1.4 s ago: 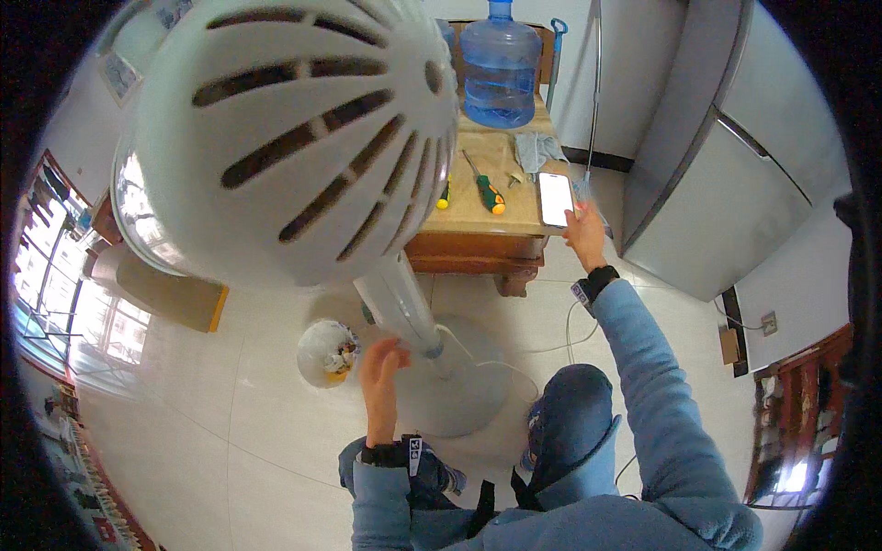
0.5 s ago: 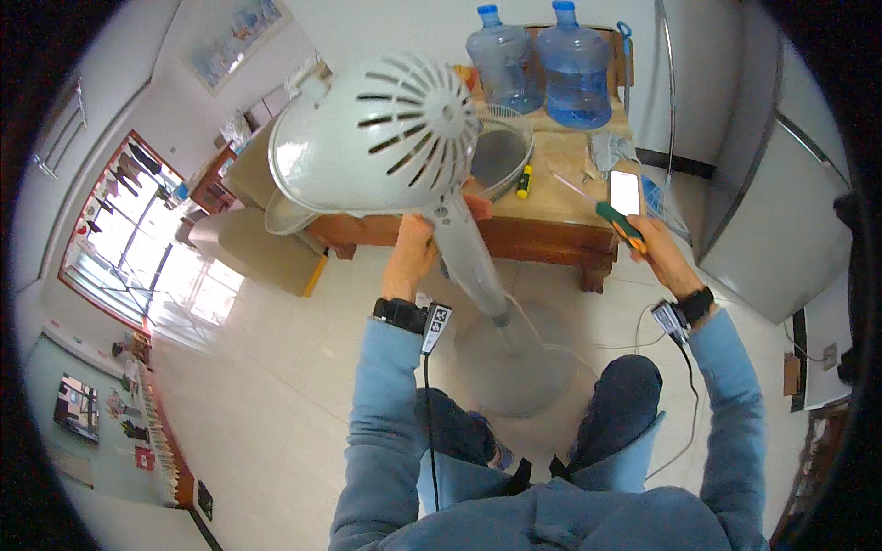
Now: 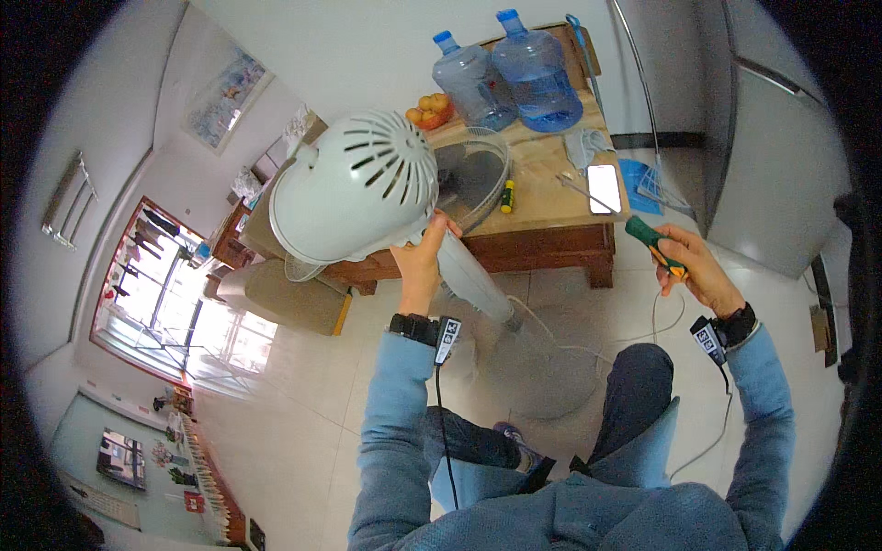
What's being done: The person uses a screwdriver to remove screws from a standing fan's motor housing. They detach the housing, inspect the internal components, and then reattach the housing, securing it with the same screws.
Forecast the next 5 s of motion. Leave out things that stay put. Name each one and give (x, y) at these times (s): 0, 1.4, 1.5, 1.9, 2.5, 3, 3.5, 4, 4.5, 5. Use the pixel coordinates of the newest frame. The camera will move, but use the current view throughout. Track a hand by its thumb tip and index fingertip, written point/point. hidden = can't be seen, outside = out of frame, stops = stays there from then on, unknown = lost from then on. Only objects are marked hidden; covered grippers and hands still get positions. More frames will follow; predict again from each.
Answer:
white standing fan: (365, 200) (321, 209) (320, 207) (326, 201) (335, 203) (343, 197) (339, 200) (332, 201) (331, 201) (340, 203)
green and orange screwdriver: (635, 227) (562, 239) (556, 243) (537, 235) (548, 255) (552, 228) (539, 223) (526, 204) (539, 198) (554, 241)
left hand: (443, 219)/(435, 210) (368, 285)/(389, 189) (377, 278)/(392, 194) (382, 260)/(398, 193) (409, 241)/(400, 268) (413, 240)/(402, 263) (411, 240)/(397, 264) (407, 246)/(392, 243) (406, 246)/(390, 240) (410, 244)/(396, 256)
right hand: (662, 239)/(651, 244) (606, 234)/(580, 242) (598, 240)/(574, 259) (586, 265)/(568, 215) (588, 254)/(576, 283) (586, 244)/(582, 231) (576, 240)/(573, 187) (572, 231)/(573, 174) (565, 230)/(581, 170) (592, 217)/(598, 251)

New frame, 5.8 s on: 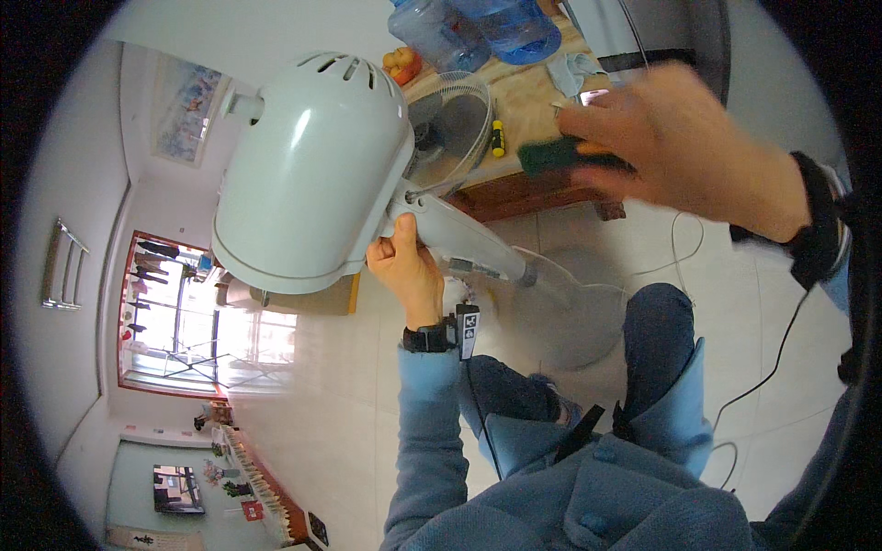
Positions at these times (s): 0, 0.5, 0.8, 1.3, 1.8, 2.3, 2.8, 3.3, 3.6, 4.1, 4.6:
green and orange screwdriver: (537, 158) (545, 175) (535, 163) (509, 148) (505, 149) (521, 155) (529, 136) (550, 160) (543, 148) (524, 145) (530, 152)
right hand: (571, 198)/(580, 157) (572, 175)/(599, 175) (574, 181)/(558, 116) (569, 154)/(556, 111) (581, 167)/(565, 116) (579, 163)/(565, 124) (574, 141)/(569, 111) (585, 182)/(599, 158) (580, 153)/(583, 119) (556, 147)/(539, 103) (586, 162)/(577, 126)

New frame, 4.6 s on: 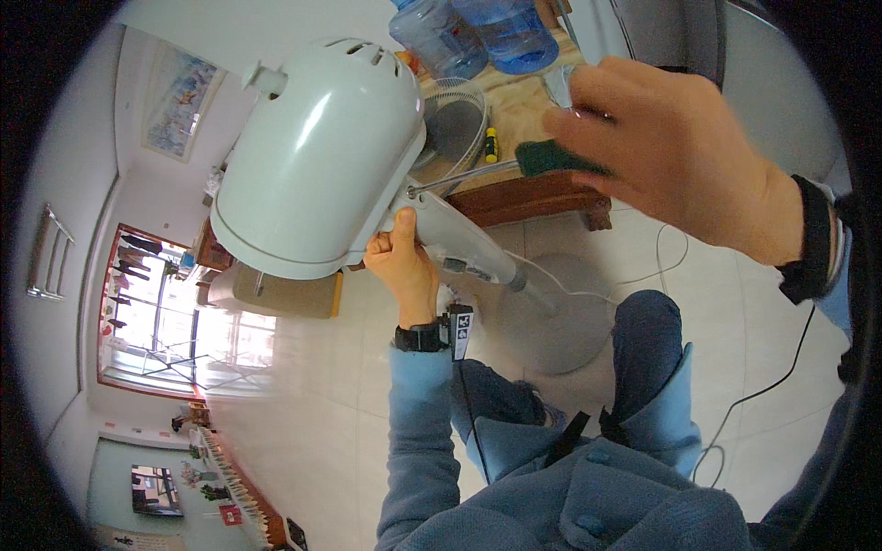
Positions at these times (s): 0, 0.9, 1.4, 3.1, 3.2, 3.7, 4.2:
green and orange screwdriver: (533, 158) (536, 137) (559, 161) (554, 144) (545, 134) (562, 182) (565, 188)
right hand: (585, 170)/(578, 137) (567, 144)/(568, 98) (593, 186)/(607, 159) (578, 173)/(589, 152) (575, 156)/(580, 130) (578, 181)/(602, 181) (579, 204)/(607, 219)

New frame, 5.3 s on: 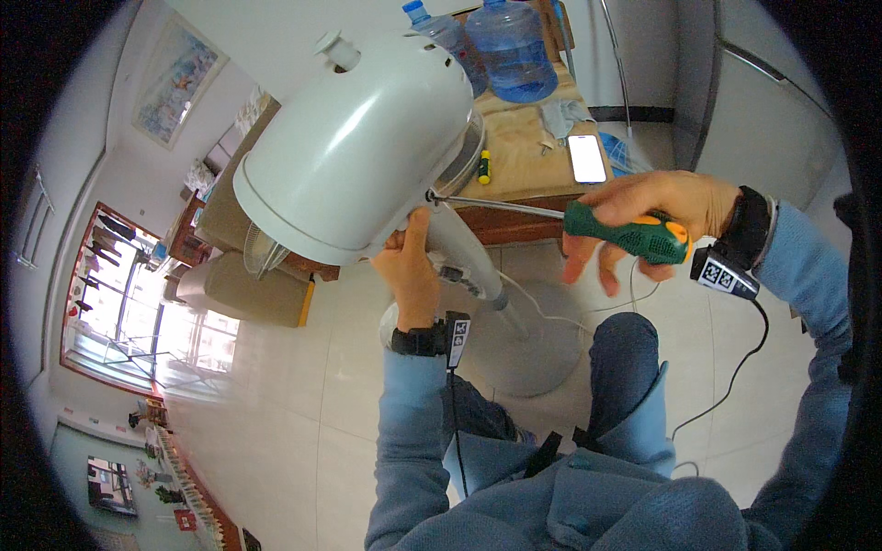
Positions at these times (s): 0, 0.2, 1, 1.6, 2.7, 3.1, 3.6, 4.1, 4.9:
green and orange screwdriver: (579, 219) (587, 209) (582, 197) (587, 202) (580, 170) (575, 138) (582, 183) (570, 155) (575, 150)
left hand: (419, 208)/(402, 234) (421, 208)/(406, 229) (419, 211)/(408, 203) (418, 213)/(408, 204) (414, 207)/(413, 225) (418, 212)/(417, 215) (419, 210)/(418, 215) (416, 203)/(406, 216) (416, 206)/(407, 203)
right hand: (598, 208)/(574, 246) (607, 219)/(580, 197) (601, 209)/(592, 209) (605, 214)/(598, 219) (605, 182)/(592, 138) (599, 163)/(604, 133) (586, 195)/(618, 202) (598, 159)/(583, 120) (610, 170)/(605, 144)

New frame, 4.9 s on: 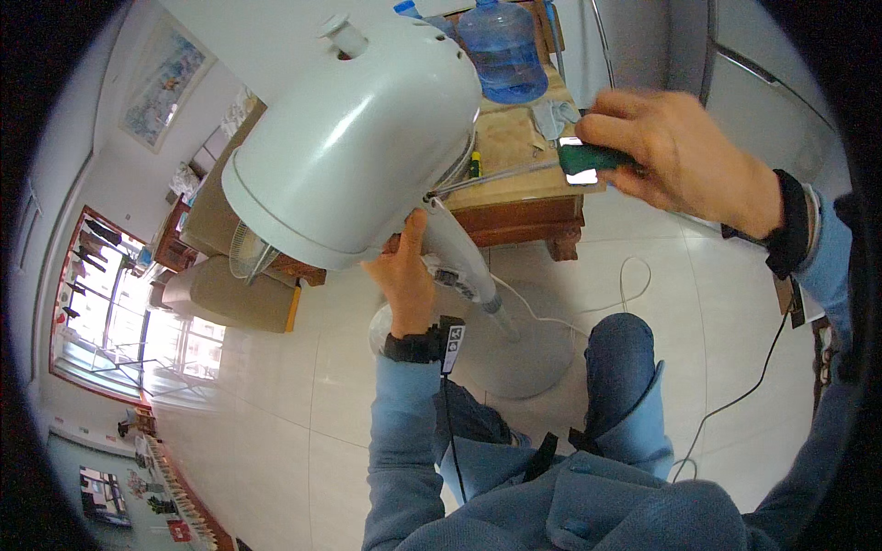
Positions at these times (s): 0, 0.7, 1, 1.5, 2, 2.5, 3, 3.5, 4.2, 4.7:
green and orange screwdriver: (572, 158) (582, 181) (585, 206) (579, 172) (575, 159) (584, 181) (562, 130) (586, 187) (581, 161) (577, 150)
right hand: (606, 178)/(601, 153) (593, 199)/(608, 176) (571, 187)/(602, 234) (584, 197)/(594, 167) (573, 173)/(594, 168) (579, 206)/(592, 189) (599, 144)/(582, 117) (588, 209)/(606, 207) (597, 178)/(580, 140) (605, 168)/(592, 143)

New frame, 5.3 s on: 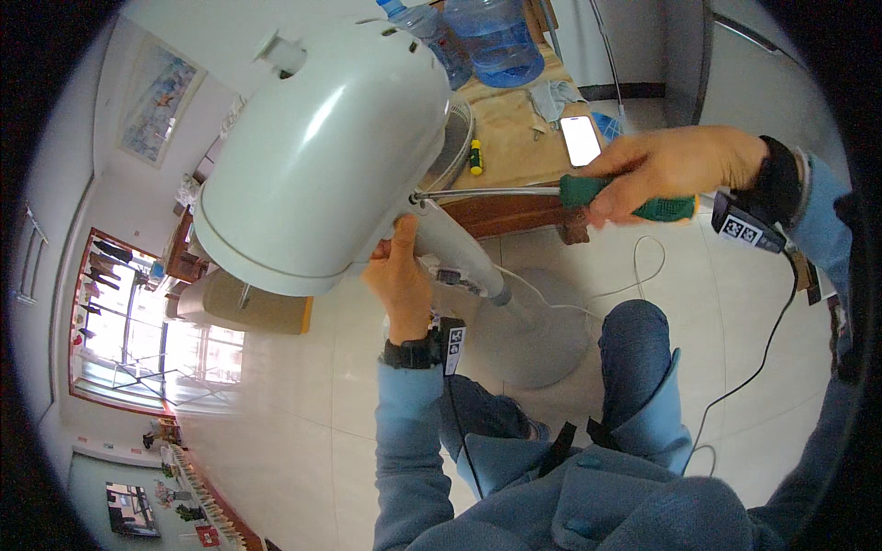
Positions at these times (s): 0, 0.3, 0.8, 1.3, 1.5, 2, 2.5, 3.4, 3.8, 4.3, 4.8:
white standing fan: (328, 171) (327, 170) (324, 167) (326, 179) (321, 186) (329, 187) (424, 118) (485, 75) (446, 86) (541, 65) (391, 153)
green and orange screwdriver: (575, 191) (563, 144) (551, 127) (543, 156) (511, 136) hidden hidden (519, 150) stops
left hand: (406, 221)/(397, 214) (403, 218)/(402, 222) (403, 216)/(404, 242) (400, 225)/(400, 243) (405, 235)/(383, 237) (439, 235)/(440, 227) (469, 200)/(432, 190) (507, 222)/(436, 200) (497, 225)/(435, 196) (484, 221)/(437, 189) (444, 230)/(408, 221)
right hand: (601, 212)/(600, 196) (583, 155)/(579, 113) (584, 133)/(559, 99) (544, 153)/(552, 162) (511, 148)/(517, 148) (478, 140)/(478, 134) (464, 189)/(454, 174) (565, 154)/(562, 94) (527, 144)/(546, 111) (548, 176)/(550, 158) (581, 161)/(586, 158)

